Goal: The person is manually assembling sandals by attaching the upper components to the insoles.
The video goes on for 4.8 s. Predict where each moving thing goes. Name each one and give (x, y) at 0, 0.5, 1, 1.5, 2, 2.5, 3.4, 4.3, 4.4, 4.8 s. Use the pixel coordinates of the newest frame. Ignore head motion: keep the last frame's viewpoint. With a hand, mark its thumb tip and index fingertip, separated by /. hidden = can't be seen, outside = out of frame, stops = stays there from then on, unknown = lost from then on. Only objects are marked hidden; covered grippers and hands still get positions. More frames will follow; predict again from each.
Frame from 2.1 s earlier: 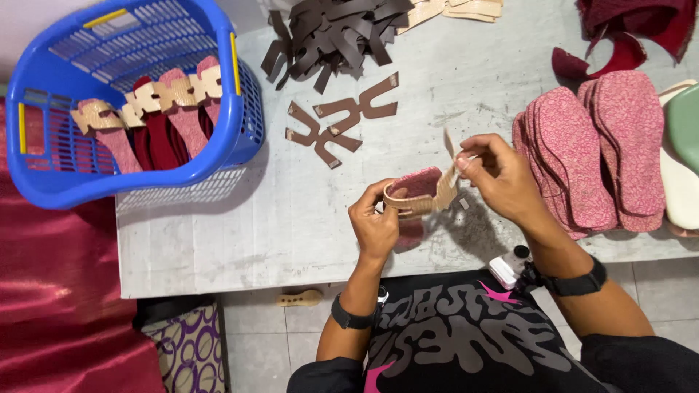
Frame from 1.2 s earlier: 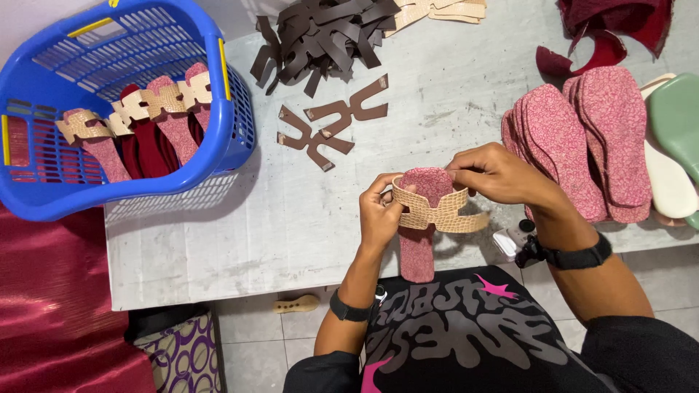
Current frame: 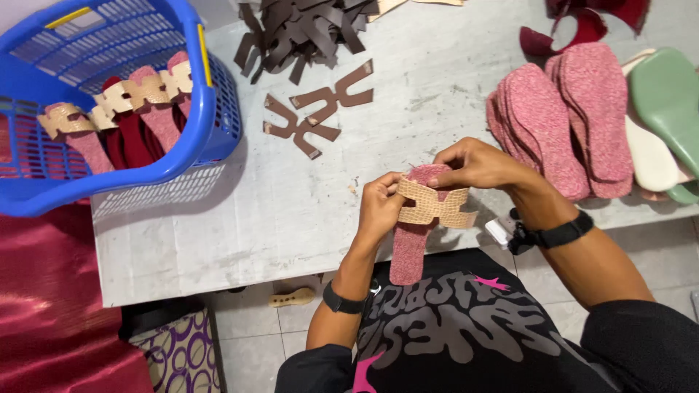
pink speckled insole: (415, 223) (414, 223) (417, 232) (424, 238) (425, 215) (423, 205) (415, 210) (443, 212) (442, 214) (436, 221)
beige textured H-shaped strap: (437, 207) (436, 211) (440, 212) (449, 216) (451, 195) (443, 190) (428, 188) (445, 202) (444, 204) (432, 209)
left hand: (410, 187)/(415, 179) (416, 183)/(415, 176) (416, 189)/(420, 180) (407, 194)/(417, 185) (416, 208)/(407, 180) (407, 191)/(403, 174) (407, 191)/(410, 183) (398, 178)/(421, 181) (400, 166)/(421, 178) (415, 189)/(410, 193)
right hand: (433, 183)/(432, 183) (437, 187)/(439, 188) (443, 194)/(434, 188) (452, 198)/(445, 191) (457, 174)/(454, 170) (450, 168)/(446, 166) (435, 165)/(432, 164) (446, 173)/(441, 171) (444, 176)/(439, 173) (427, 178)/(420, 171)

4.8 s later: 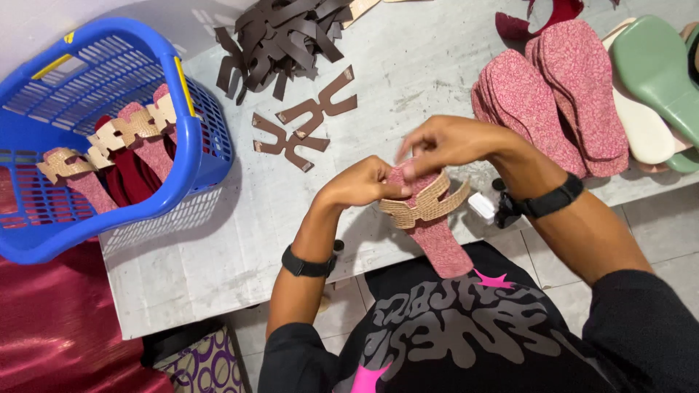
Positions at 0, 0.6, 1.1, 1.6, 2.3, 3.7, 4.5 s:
pink speckled insole: (429, 222) (421, 203) (421, 200) (434, 196) (448, 211) (352, 215) (208, 233)
beige textured H-shaped strap: (424, 210) (390, 186) (389, 186) (408, 185) (422, 204) (325, 209) (176, 232)
left hand: (405, 191)/(401, 196) (380, 180)/(382, 188) (379, 184)/(385, 186) (395, 186)/(400, 186) (408, 192)/(415, 189) (325, 200)/(328, 189) (181, 213)/(193, 206)
right hand: (415, 179)/(408, 172) (416, 185)/(407, 157) (414, 176)/(408, 159) (424, 170)/(418, 165) (434, 190)/(432, 193) (361, 187)/(360, 186) (251, 195)/(249, 191)

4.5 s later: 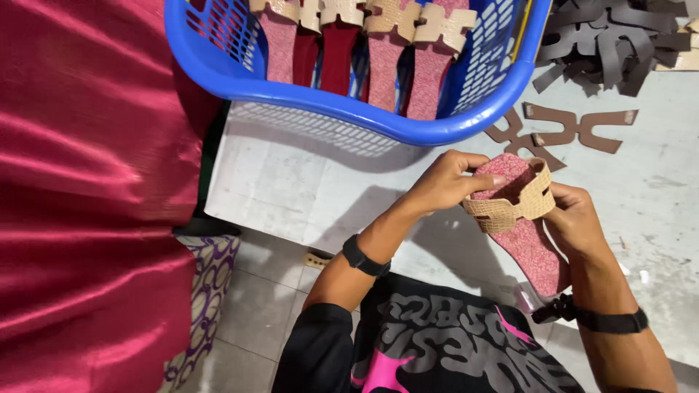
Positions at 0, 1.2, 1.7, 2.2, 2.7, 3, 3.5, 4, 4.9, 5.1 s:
pink speckled insole: (521, 227) (384, 169) (348, 46) (340, 19) (344, 58) (338, 64) stops
beige textured H-shaped strap: (516, 210) (391, 139) outside outside (347, 29) (341, 31) stops
left hand: (503, 185)/(504, 181) (393, 103)/(393, 105) outside outside (236, 35)/(244, 22) (244, 44)/(252, 30) (293, 122)/(308, 111) (448, 210)/(459, 205) outside outside
right hand: (531, 202)/(523, 193) (405, 104)/(410, 103) outside outside (364, 2)/outside outside outside outside outside outside

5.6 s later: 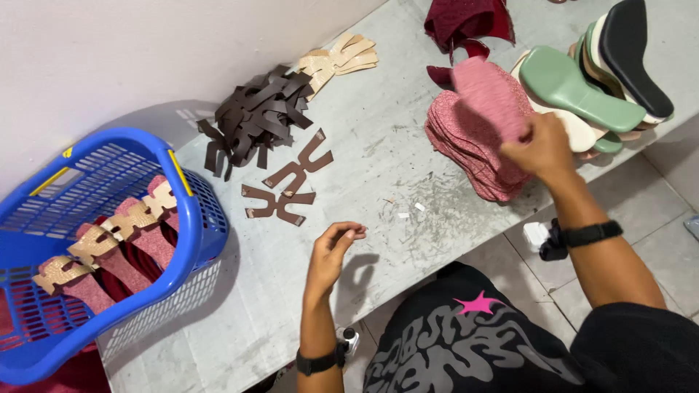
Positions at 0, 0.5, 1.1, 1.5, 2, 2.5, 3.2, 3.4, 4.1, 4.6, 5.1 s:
pink speckled insole: (497, 107) (367, 169) (386, 157) (379, 150) (378, 150) (388, 141) (384, 143) (378, 143) (381, 134) (384, 149) (319, 220)
maroon fabric upper: (446, 74) (446, 74) (446, 74) (437, 63) (421, 52) (424, 35) (373, 105) stops
maroon fabric upper: hidden hidden outside outside outside outside outside (441, 2) outside (402, 117) (357, 191)
left hand: (353, 232)/(359, 224) (370, 165)/(377, 149) (369, 161)/(383, 160) (369, 161)/(380, 163) (374, 156)/(380, 155) (386, 143)/(393, 142) (382, 151)/(387, 149) (377, 152)/(382, 151) (383, 138)/(390, 137) (360, 138)/(388, 129) (351, 203)/(349, 192)
right hand: (505, 145)/(524, 140) (410, 206)/(410, 183) (458, 13)/(458, 5) (443, 64)/(446, 51) (430, 38)/(427, 40) (433, 9)/(427, 8) (453, 8)/outside (455, 17)/outside outside (402, 112)/(391, 128) (359, 183)/(349, 183)

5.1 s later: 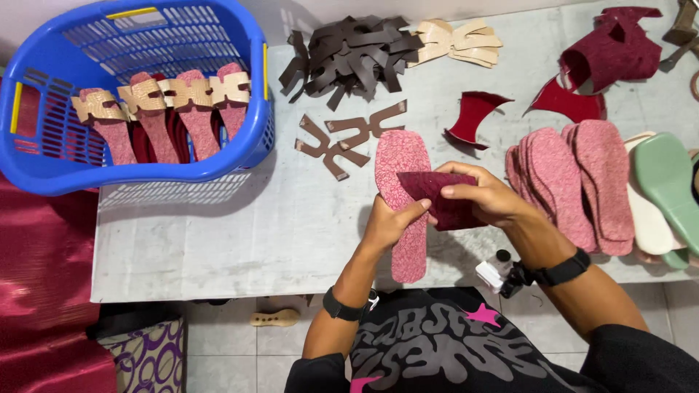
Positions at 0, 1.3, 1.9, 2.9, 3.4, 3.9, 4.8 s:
pink speckled insole: (405, 205) (320, 226) (321, 242) (368, 241) (457, 214) (462, 184) (458, 167)
maroon fabric upper: (442, 196) (375, 209) (380, 216) (408, 220) (535, 195) (664, 89) (611, 65)
left hand: (427, 203)/(430, 192) (337, 219)/(340, 211) (331, 224)/(337, 217) (391, 237)/(393, 226) (476, 214)/(480, 206) (476, 175)/(479, 173) (470, 158)/(474, 160)
right hand: (445, 189)/(434, 183) (401, 258)/(401, 254) (395, 272)/(383, 241) (463, 258)/(456, 216) (578, 192)/(573, 167) outside (552, 84)/(536, 80)

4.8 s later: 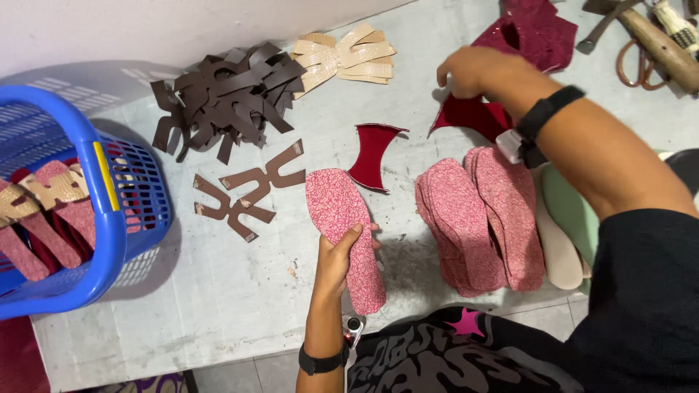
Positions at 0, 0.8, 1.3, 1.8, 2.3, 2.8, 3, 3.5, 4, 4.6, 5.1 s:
pink speckled insole: (347, 237) (348, 255) (360, 268) (304, 288) (265, 364) (279, 375) (297, 379) (312, 372) (314, 385) (320, 379) (319, 380)
maroon fabric upper: (470, 114) (480, 95) (429, 160) (251, 377) (246, 378) (297, 343) (306, 347) (304, 342) (310, 344) (319, 341) (322, 345)
left hand: (358, 225)/(365, 222) (358, 244)/(365, 236) (359, 259)/(371, 238) (297, 293)/(317, 276) (249, 357)/(292, 341) (279, 364)/(288, 327) (304, 375)/(306, 338) (312, 374)/(314, 348) (307, 379)/(272, 326) (310, 363)/(294, 319) (312, 361)/(297, 320)
right hand: (458, 89)/(442, 84) (488, 70)/(470, 65) (501, 142)/(505, 142) outside/(247, 392) outside/(227, 386) (297, 366)/(300, 357) (300, 361)/(296, 340) (296, 352)/(300, 339) (313, 337)/(318, 326) (311, 336)/(314, 326) (308, 343)/(315, 335)

